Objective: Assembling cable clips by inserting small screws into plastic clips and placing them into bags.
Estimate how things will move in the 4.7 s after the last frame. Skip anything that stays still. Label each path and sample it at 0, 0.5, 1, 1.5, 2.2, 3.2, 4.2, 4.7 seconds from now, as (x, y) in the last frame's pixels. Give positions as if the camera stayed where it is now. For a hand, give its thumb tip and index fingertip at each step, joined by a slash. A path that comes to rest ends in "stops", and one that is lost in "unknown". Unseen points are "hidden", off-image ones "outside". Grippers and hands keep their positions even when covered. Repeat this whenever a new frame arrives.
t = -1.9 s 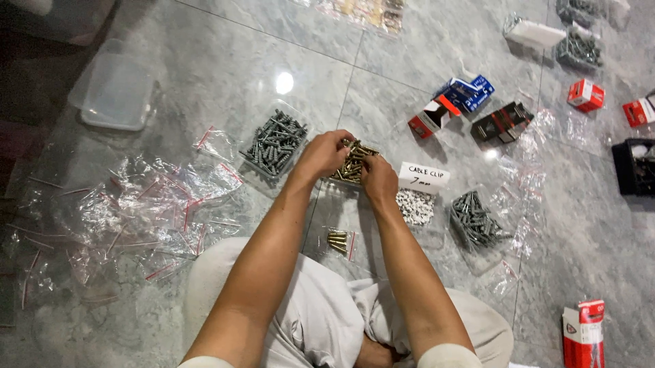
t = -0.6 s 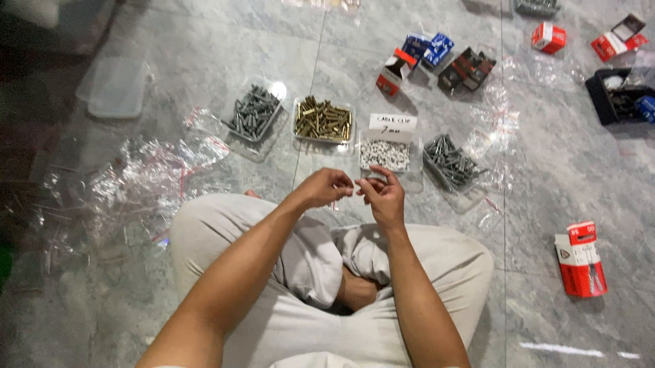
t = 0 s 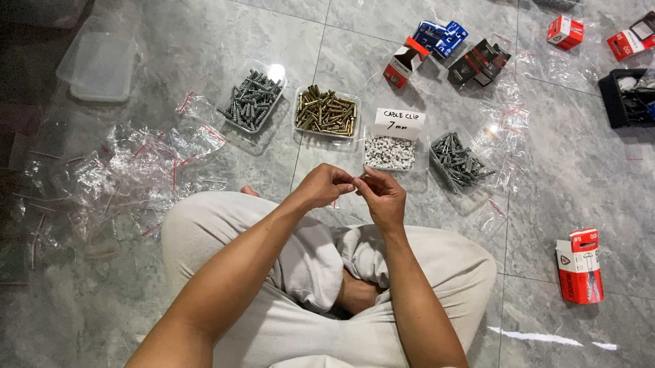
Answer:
brass anchor bolt: (357, 180) (355, 181) (356, 186) (355, 177) (307, 119) (312, 114) (343, 155) (352, 160)
left hand: (351, 190)/(353, 186) (354, 180)/(357, 176) (355, 183)/(364, 178) (352, 180)/(360, 170) (303, 108)/(301, 97) (313, 112)/(313, 102) (341, 149)/(337, 145) (343, 151)/(340, 152)
right hand: (355, 184)/(363, 171) (352, 192)/(356, 167) (368, 185)/(362, 175) (372, 178)/(369, 167) (351, 128)/(351, 126) (345, 125)/(344, 129) (360, 171)/(364, 167) (367, 164)/(373, 161)

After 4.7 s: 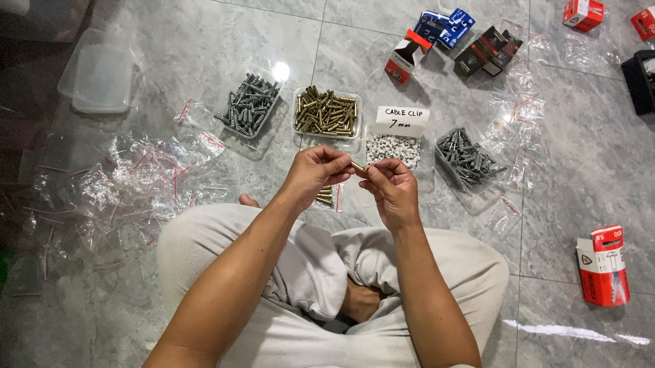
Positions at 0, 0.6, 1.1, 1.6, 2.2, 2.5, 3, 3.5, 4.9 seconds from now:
brass anchor bolt: (358, 167) (364, 167) (353, 163) (345, 152) (341, 145) (341, 134) (349, 156) (360, 183) (377, 210)
left hand: (347, 158)/(344, 158) (357, 161)/(356, 170) (344, 150)/(351, 163) (334, 138)/(341, 149) (329, 130)/(335, 143) (327, 126)/(336, 139) (334, 146)/(340, 156) (350, 169)/(352, 181) (372, 200)/(362, 225)
right hand: (374, 169)/(381, 166) (375, 165)/(375, 160) (363, 138)/(361, 134) (346, 115)/(345, 109) (341, 102)/(344, 102) (354, 126)/(360, 113) (352, 169)/(356, 158) (368, 195)/(366, 188) (392, 201)/(378, 229)

